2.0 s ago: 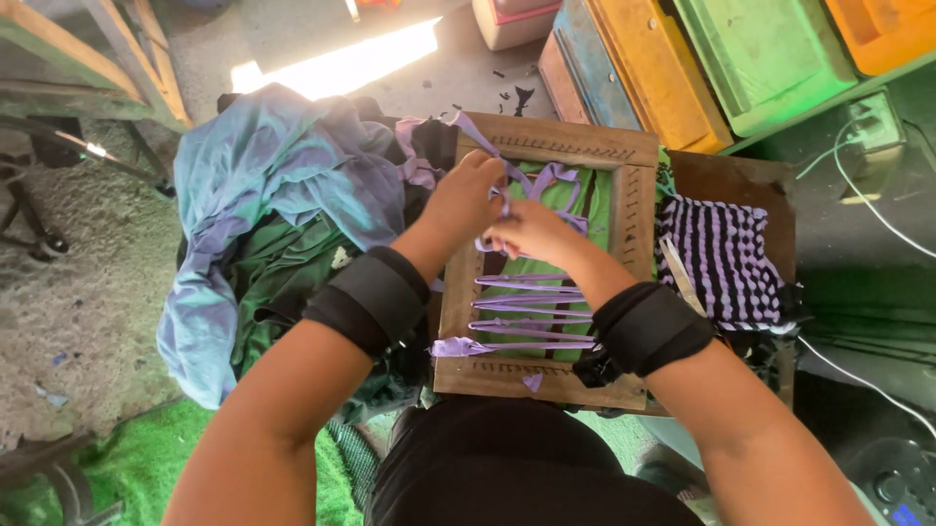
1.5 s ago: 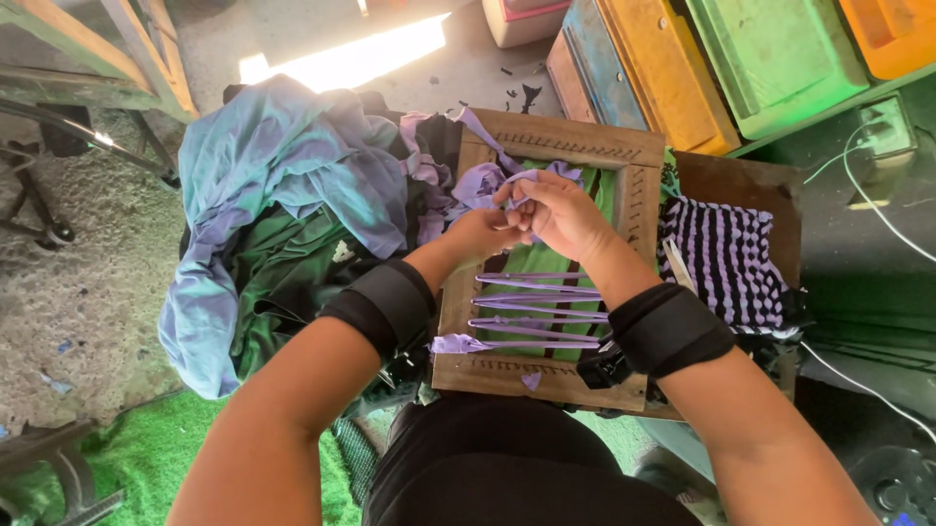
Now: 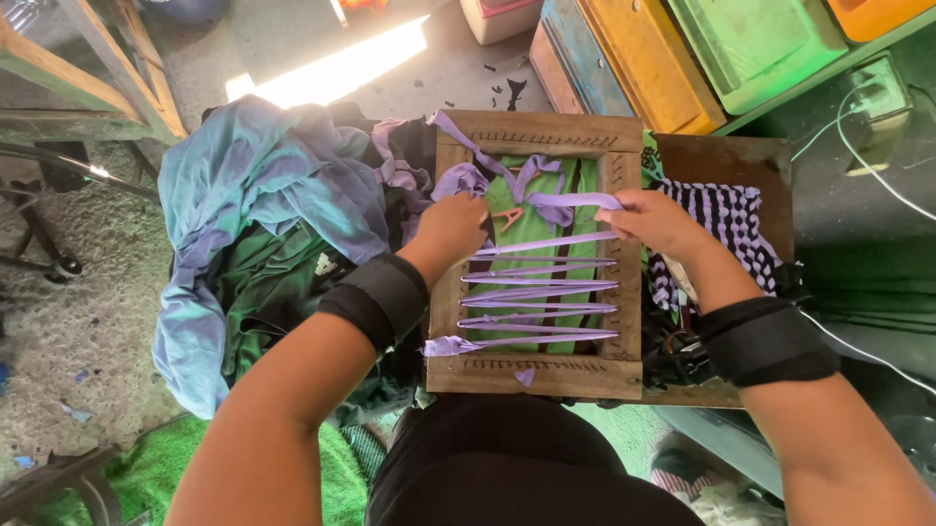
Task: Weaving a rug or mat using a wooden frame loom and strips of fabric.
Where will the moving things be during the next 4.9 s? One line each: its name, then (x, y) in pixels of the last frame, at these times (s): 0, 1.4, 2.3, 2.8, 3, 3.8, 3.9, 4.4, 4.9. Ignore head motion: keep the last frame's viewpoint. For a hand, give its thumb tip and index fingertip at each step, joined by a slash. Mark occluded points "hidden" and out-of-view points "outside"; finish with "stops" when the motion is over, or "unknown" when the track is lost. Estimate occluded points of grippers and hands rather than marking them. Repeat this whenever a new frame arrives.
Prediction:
long purple fabric strip: (563, 212) (594, 237) (508, 225) (501, 201) (495, 194) (509, 214) (523, 218) (573, 214) (567, 217)
bundle of purple fabric: (458, 183) (458, 183) (458, 183) (458, 183) (458, 183) (458, 183) (458, 183) (476, 158) (229, 84)
left hand: (474, 231)/(474, 224) (560, 224)/(562, 224) (450, 143)/(452, 139) (494, 246)/(488, 227) (516, 231)/(512, 216) (456, 226)/(447, 219) (459, 226)/(447, 216) (455, 174)/(451, 157) (273, 131)/(242, 105)
right hand: (599, 218)/(606, 228) (624, 248)/(623, 240) (515, 247)/(521, 249) (509, 173)/(502, 185) (505, 167)/(497, 178) (518, 207)/(518, 207) (533, 207)/(532, 207) (617, 220)/(621, 225) (629, 214)/(619, 214)

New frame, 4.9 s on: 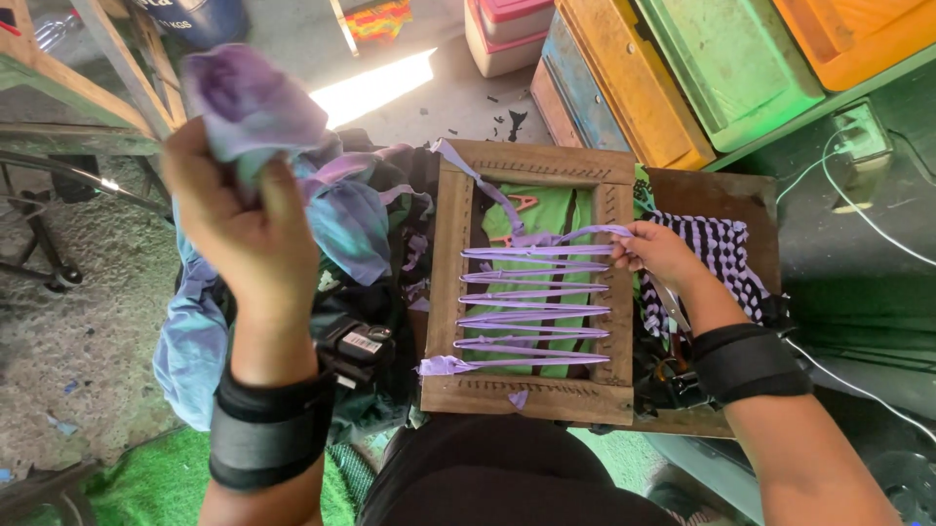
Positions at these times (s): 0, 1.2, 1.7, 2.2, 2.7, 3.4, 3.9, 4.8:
long purple fabric strip: (563, 241) (612, 234) (578, 238) (549, 240) (529, 222) (471, 207) (462, 185) (474, 196)
bundle of purple fabric: (256, 110) (356, 198) stops
left hand: (292, 152)/(266, 129) (594, 224)/(592, 227) (532, 223)/(532, 226) (471, 212)/(474, 205) (474, 213)/(467, 199) (440, 174)/(436, 163) (487, 216)/(478, 222) (470, 229)/(466, 222)
right hand: (623, 240)/(614, 240) (623, 250)/(628, 243) (622, 248)/(623, 242) (618, 252)/(617, 247) (561, 228)/(558, 219) (473, 203)/(472, 213) (474, 173)/(462, 175) (476, 172)/(468, 169)

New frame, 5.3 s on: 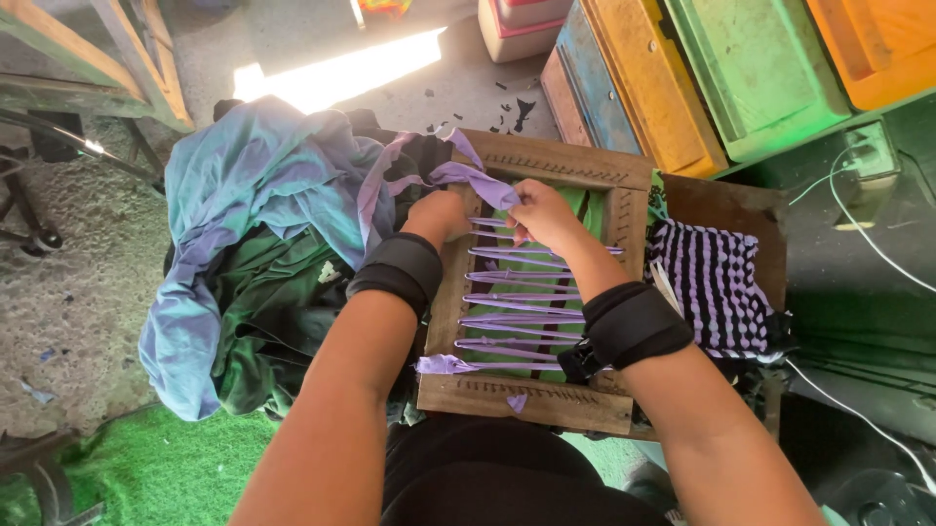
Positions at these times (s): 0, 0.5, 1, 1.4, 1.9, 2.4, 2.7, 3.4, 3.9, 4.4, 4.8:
long purple fabric strip: (502, 205) (519, 206) (529, 216) (543, 210) (536, 212) (552, 201) (546, 205) (591, 215) (629, 225) (616, 234) (596, 222)
left hand: (469, 228)/(457, 218) (469, 207)/(468, 207) (508, 201)/(510, 186) (514, 179)/(520, 176) (506, 196)/(510, 191) (526, 171)/(524, 175) (530, 166)/(526, 166) (582, 201)/(571, 197) (614, 214)/(613, 214) (597, 225)/(594, 227) (554, 198)/(553, 199)
right hand: (511, 207)/(508, 199) (538, 215)/(535, 205) (546, 223)/(541, 226) (565, 210)/(562, 206) (559, 210)/(554, 209) (566, 201)/(558, 202) (559, 214)/(558, 205) (599, 226)/(600, 239) (640, 227)/(638, 235) (631, 238)/(640, 235) (625, 244)/(625, 239)

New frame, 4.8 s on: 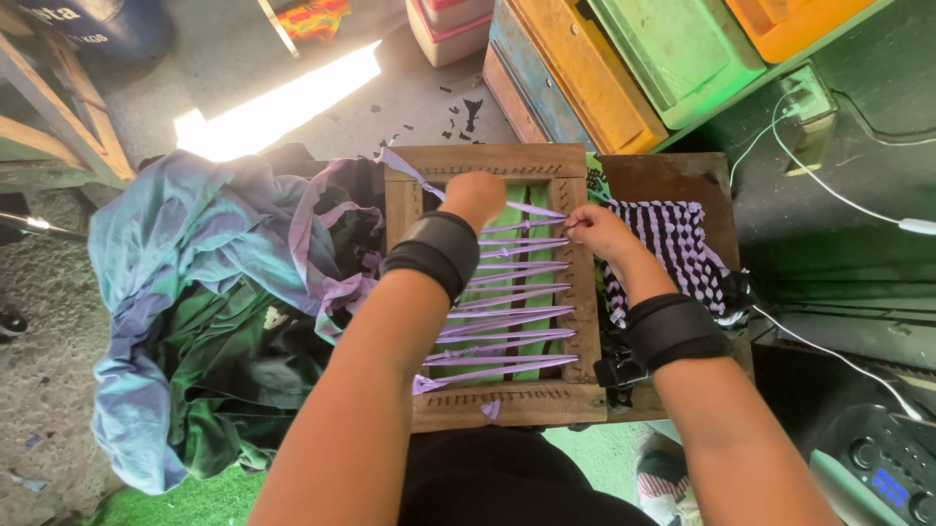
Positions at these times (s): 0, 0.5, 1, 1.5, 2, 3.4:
long purple fabric strip: (535, 213) (440, 217) (438, 199) (429, 194) (424, 206) (452, 180)
left hand: (489, 199)/(489, 199) (380, 216)/(377, 192) (417, 206)/(415, 203) (448, 226)/(450, 209) (425, 227)/(420, 220) (381, 147)/(372, 152)
right hand: (569, 230)/(569, 224) (463, 227)/(463, 208) (436, 179)/(437, 196) (434, 169)/(428, 180) (442, 170)/(440, 177) (478, 213)/(490, 216)

